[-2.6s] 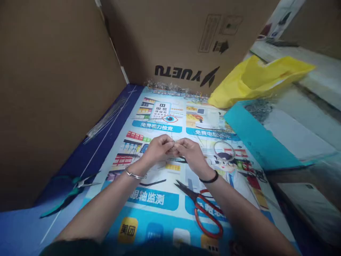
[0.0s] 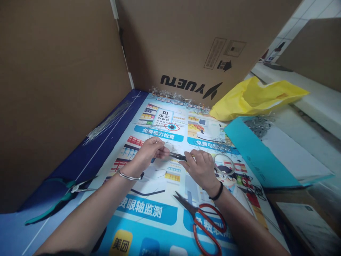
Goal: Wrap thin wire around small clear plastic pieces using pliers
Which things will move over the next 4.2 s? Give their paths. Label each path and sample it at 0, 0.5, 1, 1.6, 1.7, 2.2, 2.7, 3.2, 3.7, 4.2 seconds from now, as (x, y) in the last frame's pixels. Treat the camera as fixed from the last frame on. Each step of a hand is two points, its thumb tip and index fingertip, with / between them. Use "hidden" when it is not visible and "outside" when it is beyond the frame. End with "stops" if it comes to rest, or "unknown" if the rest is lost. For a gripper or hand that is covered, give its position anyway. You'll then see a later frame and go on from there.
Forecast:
yellow-handled needle-nose pliers: (183, 158) (182, 160) (182, 160) (186, 164) (186, 165) (186, 166) (185, 161) (182, 165) stops
left hand: (166, 143)/(163, 145) (169, 147)/(165, 149) (170, 146)/(167, 149) (171, 154)/(172, 156) (171, 154)/(172, 157) (171, 154)/(172, 158) (167, 151)/(166, 154) (170, 152)/(168, 156) (170, 154)/(169, 156) (172, 153)/(171, 158)
right hand: (183, 163)/(184, 153) (183, 164)/(182, 156) (184, 163)/(183, 156) (183, 166)/(186, 171) (184, 167)/(186, 172) (184, 168)/(187, 171) (184, 164)/(186, 157) (185, 167)/(182, 160) stops

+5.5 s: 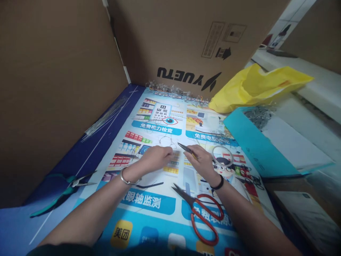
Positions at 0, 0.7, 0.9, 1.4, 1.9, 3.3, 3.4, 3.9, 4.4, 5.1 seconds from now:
yellow-handled needle-nose pliers: (189, 150) (185, 151) (185, 151) (183, 152) (183, 152) (182, 154) (183, 154) (185, 152) (184, 151) (183, 153)
looped silver wire frame: (166, 143) (166, 143) (166, 143) (166, 143) (166, 143) (166, 143) (166, 143) (166, 143) (169, 146) (167, 151)
short thin wire: hidden hidden hidden hidden hidden (127, 147) (134, 146) (168, 138) (169, 146) (170, 151)
left hand: (170, 155)/(168, 159) (126, 154)/(128, 156) (128, 157)/(128, 157) (128, 150)/(128, 153) (126, 150)/(126, 152) (123, 151)/(129, 149) (129, 148)/(135, 148) (168, 139)/(166, 143) (165, 140)/(163, 143) (167, 143)/(165, 145)

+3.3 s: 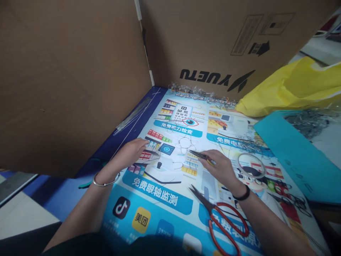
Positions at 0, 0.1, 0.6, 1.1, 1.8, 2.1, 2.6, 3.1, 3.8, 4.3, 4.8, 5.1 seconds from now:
yellow-handled needle-nose pliers: (202, 156) (203, 156) (206, 155) (205, 154) (203, 156) (203, 156) (204, 156) (204, 159) (202, 160) (199, 161) (196, 163) (196, 163)
looped silver wire frame: (185, 144) (185, 144) (185, 144) (188, 147) (185, 152) (185, 152) (186, 151) (188, 151) (186, 154) (184, 152) (185, 155) (185, 155)
short thin wire: (150, 143) (157, 143) (189, 139) (190, 146) (190, 151) (190, 152) (190, 151) (190, 154) (190, 155) (186, 153) (184, 160) (184, 160)
left hand: (146, 146)/(151, 145) (152, 144)/(157, 145) (189, 140)/(187, 143) (186, 140)/(184, 143) (187, 143)/(185, 145) (187, 144)/(185, 146) (190, 142)/(186, 145) (192, 148)/(190, 149) (189, 150)/(189, 155) (187, 146)/(183, 151) (189, 149)/(184, 154) (189, 150)/(184, 154)
right hand: (201, 160)/(200, 154) (202, 160)/(201, 154) (204, 158)/(203, 152) (207, 156)/(207, 150) (209, 157)/(205, 152) (209, 158)/(205, 152) (207, 158)/(205, 152) (206, 162)/(207, 160) (204, 163)/(205, 159) (204, 162)/(201, 156) (202, 163)/(198, 158) (202, 163)/(198, 158)

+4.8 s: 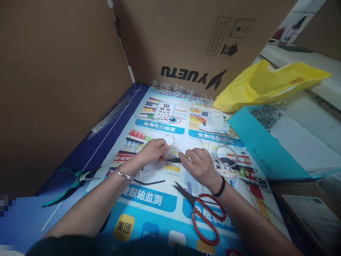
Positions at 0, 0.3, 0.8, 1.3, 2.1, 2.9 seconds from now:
looped silver wire frame: (168, 153) (168, 153) (170, 150) (170, 146) (169, 143) (169, 143)
left hand: (170, 147)/(167, 153) (170, 148)/(167, 153) (170, 147)/(168, 149) (166, 146)/(163, 146) unknown
right hand: (184, 159)/(179, 155) (184, 159)/(179, 155) (181, 163)/(181, 156) (180, 165)/(180, 159) (182, 160)/(181, 154) (181, 163)/(179, 156)

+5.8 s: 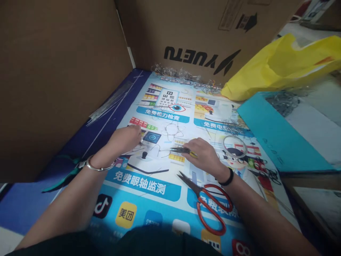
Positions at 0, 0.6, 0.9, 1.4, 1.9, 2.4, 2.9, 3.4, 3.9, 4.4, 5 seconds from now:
yellow-handled needle-nose pliers: (185, 150) (185, 151) (186, 149) (192, 142) (188, 145) (188, 145) (189, 127) (189, 133) (190, 132) (185, 136) (185, 137)
looped silver wire frame: (173, 132) (173, 132) (173, 132) (174, 136) (172, 139) (172, 139) (175, 126) (175, 131) (176, 131) (173, 136) (173, 136)
short thin wire: hidden (145, 127) (156, 132) (173, 134) (174, 141) (175, 143) (177, 122) (177, 128) (178, 127) (176, 134) (176, 134)
left hand: (138, 134)/(137, 135) (138, 127)/(143, 126) (154, 132)/(155, 134) (172, 129)/(167, 132) (175, 132)/(167, 135) (175, 133)/(168, 136) (178, 113)/(173, 114) (178, 121)/(174, 123) (175, 120)/(170, 121) (180, 124)/(176, 127) (181, 124)/(176, 127)
right hand: (184, 154)/(183, 148) (184, 154)/(183, 147) (186, 153)/(184, 147) (192, 145)/(191, 139) (193, 146)/(189, 140) (191, 146)/(189, 140) (190, 130)/(191, 125) (188, 136)/(188, 132) (190, 135)/(191, 129) (192, 136)/(188, 132) (191, 136)/(188, 132)

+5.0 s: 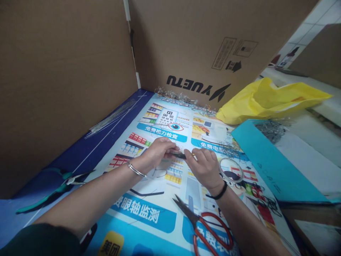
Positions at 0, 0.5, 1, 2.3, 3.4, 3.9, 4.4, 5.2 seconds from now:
left hand: (179, 144)/(174, 147) (179, 146)/(174, 147) (178, 146)/(175, 148) (180, 144)/(176, 147) (148, 141)/(148, 143) (139, 156)/(139, 157) (141, 155)/(140, 159) (151, 142)/(157, 145)

